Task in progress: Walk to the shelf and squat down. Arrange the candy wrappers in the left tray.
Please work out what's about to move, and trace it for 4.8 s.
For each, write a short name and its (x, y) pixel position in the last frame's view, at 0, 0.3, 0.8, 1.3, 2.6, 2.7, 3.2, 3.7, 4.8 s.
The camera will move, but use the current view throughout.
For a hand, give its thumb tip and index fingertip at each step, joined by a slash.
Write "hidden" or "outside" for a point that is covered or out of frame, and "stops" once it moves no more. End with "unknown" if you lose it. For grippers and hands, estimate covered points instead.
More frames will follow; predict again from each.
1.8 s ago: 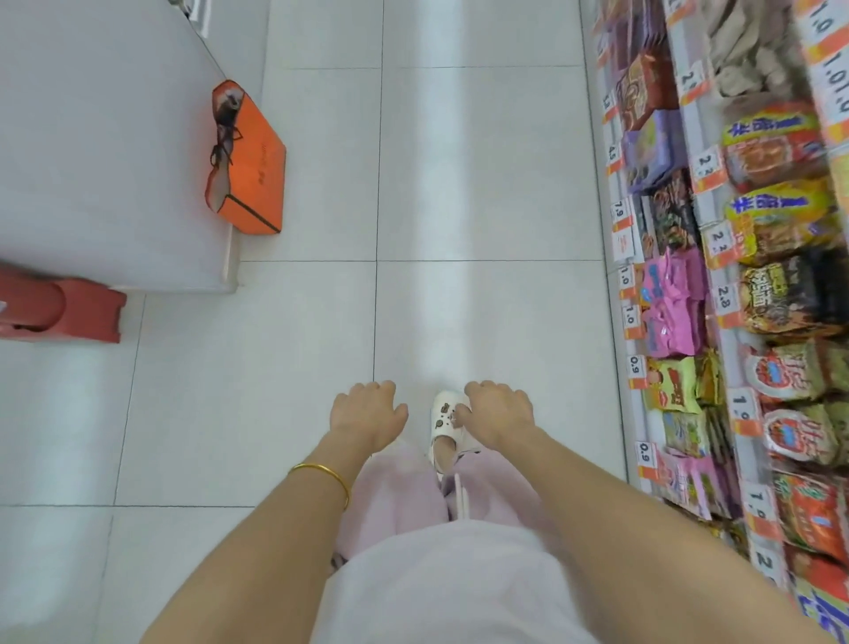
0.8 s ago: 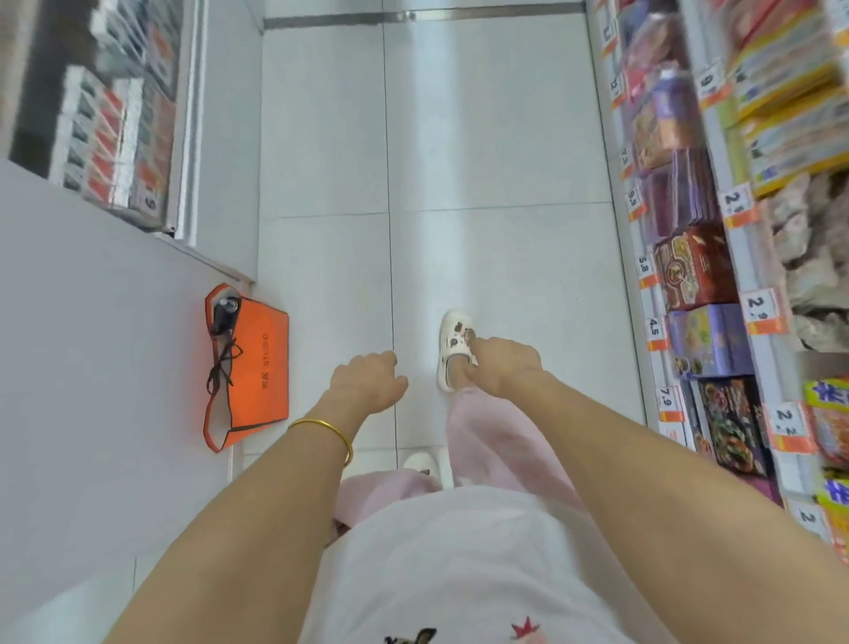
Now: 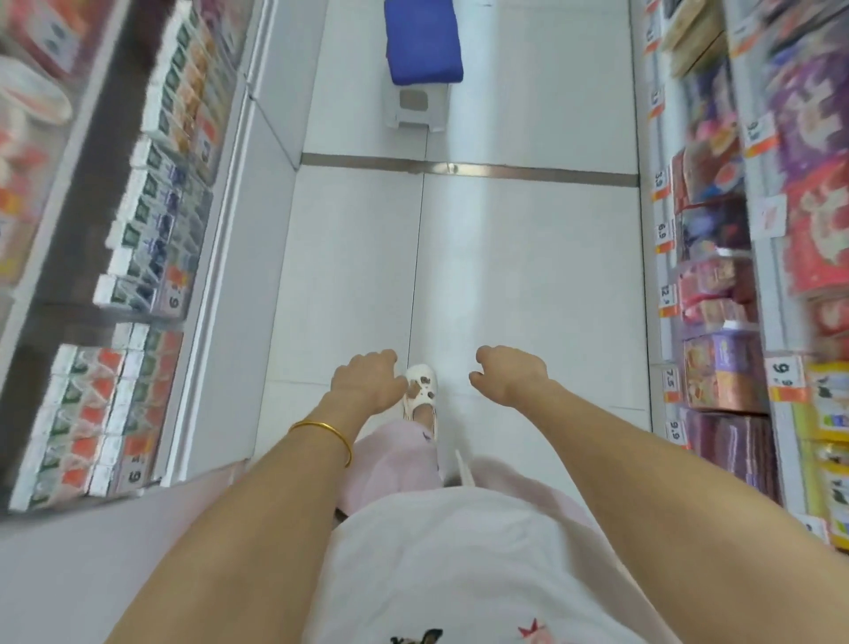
left hand: (399, 364)/(390, 349) (399, 199)/(394, 194) (384, 1)/(378, 8) outside outside outside outside outside outside
right hand: (478, 356)/(482, 350) (473, 195)/(478, 201) outside outside outside outside outside outside outside

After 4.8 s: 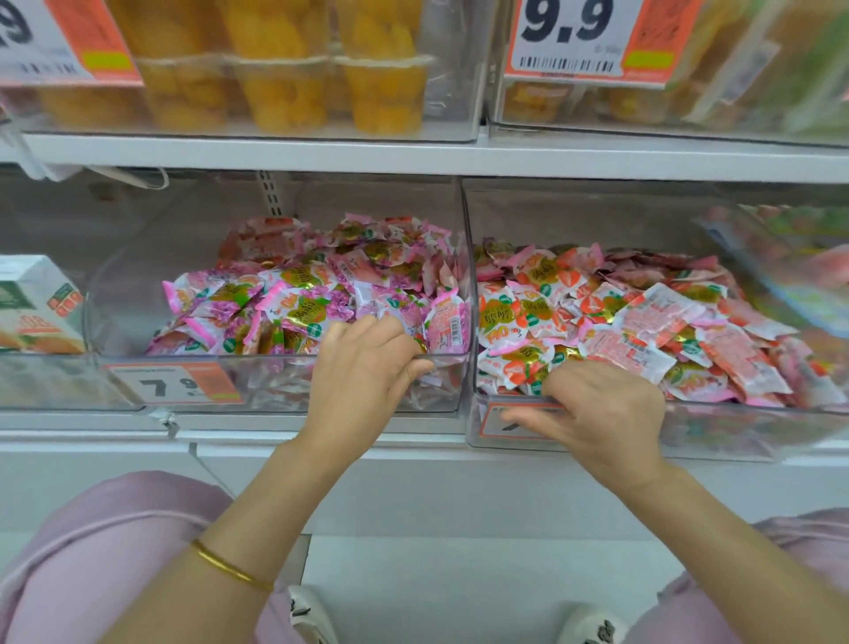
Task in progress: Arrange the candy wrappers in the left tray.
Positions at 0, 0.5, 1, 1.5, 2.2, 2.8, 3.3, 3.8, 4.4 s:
clear tray of purple candy packets: (295, 299) (308, 303) (309, 294) (295, 338) (276, 337) (289, 336) stops
pair of red-and-white candy packets: hidden hidden hidden hidden hidden (540, 272) (528, 293) (534, 265) (469, 254)
left hand: (431, 354)/(405, 369) (340, 370)/(331, 357) (324, 362)/(324, 358) (320, 431)/(314, 427) (342, 420)/(332, 417) (500, 290)/(503, 256) (491, 275)/(495, 258) (485, 266)/(476, 247) (429, 248)/(446, 222)
right hand: (500, 401)/(557, 401) (388, 395)/(393, 373) (354, 363)/(380, 364) (356, 445)/(380, 437) (369, 431)/(380, 421) (537, 288)/(563, 297) (516, 286)/(531, 289) (532, 266)/(544, 254) (491, 251)/(502, 223)

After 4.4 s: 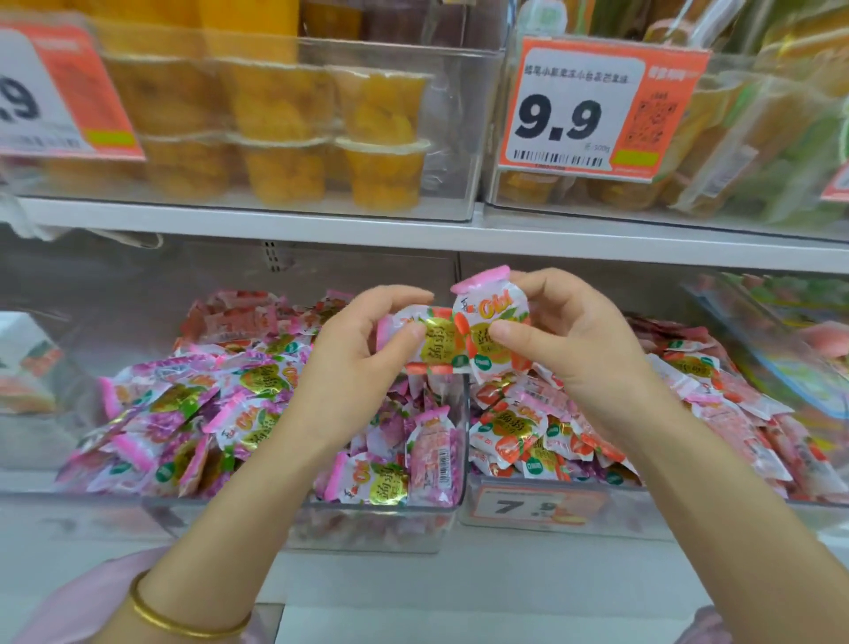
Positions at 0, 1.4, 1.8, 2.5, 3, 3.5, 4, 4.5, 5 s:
pair of red-and-white candy packets: (462, 332) (232, 300) (222, 314) (228, 311) stops
pair of red-and-white candy packets: hidden hidden hidden hidden hidden (545, 327) (552, 319) (487, 319) (431, 328)
left hand: (422, 321)/(439, 297) (192, 345)/(195, 332) (176, 347)/(183, 338) (267, 365)/(266, 332) (382, 367)/(379, 344) (458, 345)/(475, 325) (476, 341)/(485, 317) (471, 304)/(458, 297) (375, 290)/(363, 273)
right hand: (484, 329)/(495, 304) (260, 288)/(246, 266) (246, 310)/(203, 292) (338, 371)/(301, 356) (469, 360)/(431, 338) (529, 338)/(561, 297) (558, 325)/(564, 305) (485, 351)/(489, 310) (523, 352)/(481, 325)

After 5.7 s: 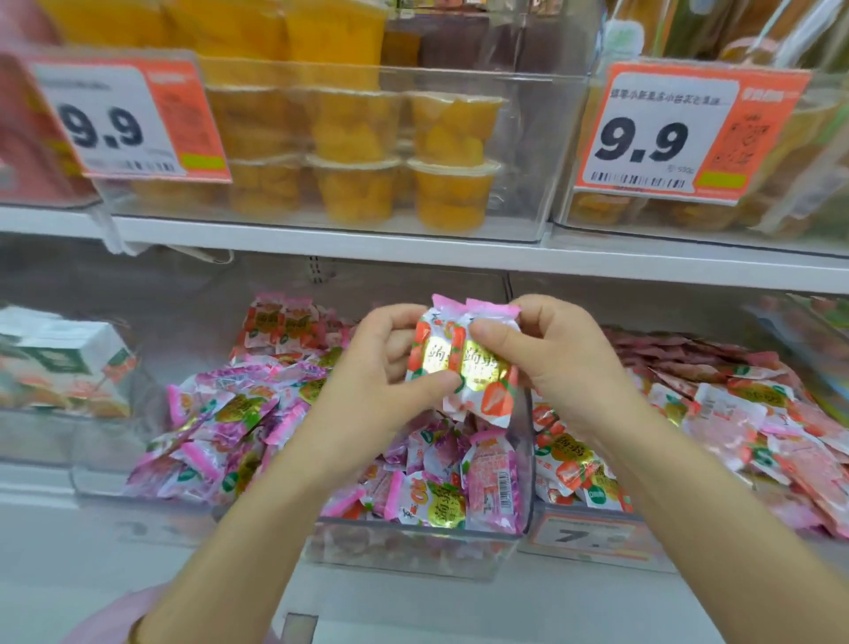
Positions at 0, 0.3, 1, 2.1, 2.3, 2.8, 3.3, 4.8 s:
pair of red-and-white candy packets: (464, 356) (353, 347) (268, 327) stops
pair of purple-and-white candy packets: hidden hidden hidden (350, 386) (358, 368) (422, 356) (613, 355) (546, 330)
left hand: (455, 373)/(438, 315) (329, 352)/(284, 291) (248, 362)/(255, 345) (335, 380)/(318, 385) (334, 361)/(318, 363) (402, 348)/(394, 330) (535, 363)/(531, 328) (310, 330)/(328, 309)
right hand: (465, 325)/(488, 343) (339, 326)/(344, 325) (271, 330)/(261, 324) (367, 395)/(395, 378) (400, 356)/(408, 366) (429, 346)/(429, 342) (608, 335)/(618, 329) (402, 368)/(387, 342)

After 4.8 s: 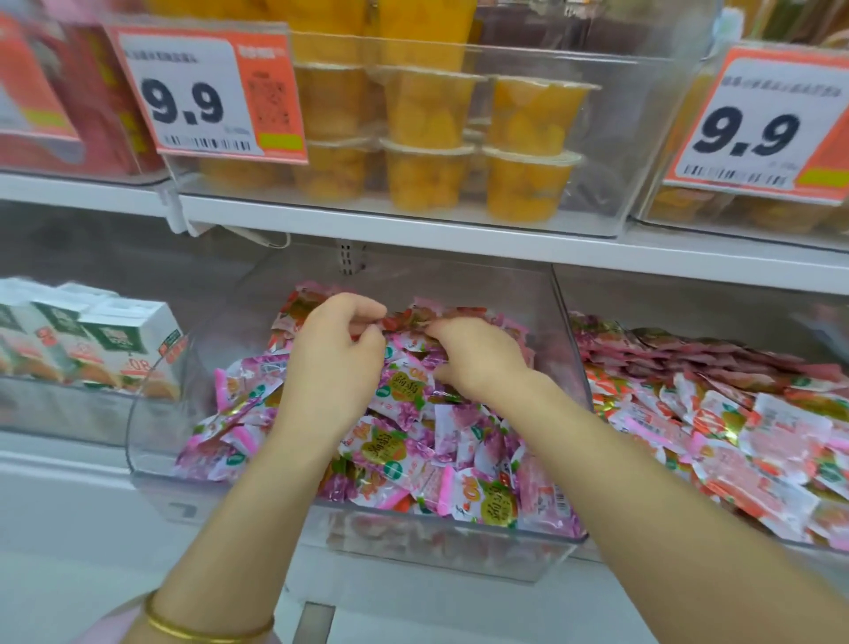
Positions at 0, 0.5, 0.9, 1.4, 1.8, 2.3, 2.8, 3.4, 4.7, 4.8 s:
pair of purple-and-white candy packets: (418, 335) (467, 335) (523, 347) (688, 363) (630, 315) (597, 330) (601, 333) (601, 333) hidden hidden
pair of purple-and-white candy packets: hidden hidden hidden hidden hidden hidden (407, 375) (416, 352) (545, 345) (581, 361)
left hand: (366, 319)/(383, 298) (424, 305)/(418, 295) (500, 307)/(490, 297) (583, 357)/(591, 332) (587, 363)/(593, 338) (560, 343)/(565, 329) (367, 325)/(390, 307) (409, 350)/(395, 351) (543, 368)/(537, 333) (574, 381)/(566, 340)
right hand: (444, 363)/(429, 335) (473, 308)/(460, 322) (516, 357)/(509, 337) (680, 350)/(686, 358) (622, 303)/(629, 318) (654, 321)/(630, 300) (420, 373)/(430, 349) (467, 355)/(448, 332) (562, 363)/(602, 337) (589, 357)/(612, 330)

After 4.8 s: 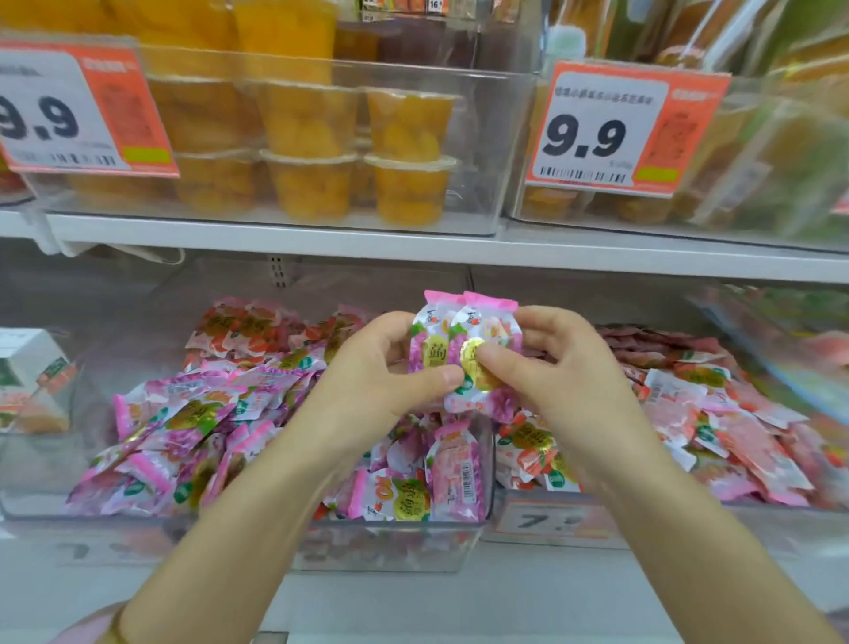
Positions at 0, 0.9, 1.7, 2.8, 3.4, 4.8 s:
pair of purple-and-white candy packets: (464, 353) (516, 306) (510, 315) stops
pair of purple-and-white candy packets: hidden hidden hidden (401, 365) (488, 374) (611, 351)
left hand: (466, 373)/(459, 335) (505, 350)/(493, 318) (411, 324)/(427, 302) (362, 326)/(384, 337) (464, 366)/(472, 348) (539, 356)/(549, 340)
right hand: (477, 349)/(498, 322) (519, 278)/(528, 285) (541, 308)/(520, 292) (398, 342)/(412, 350) (496, 354)/(499, 353) (629, 340)/(637, 335)

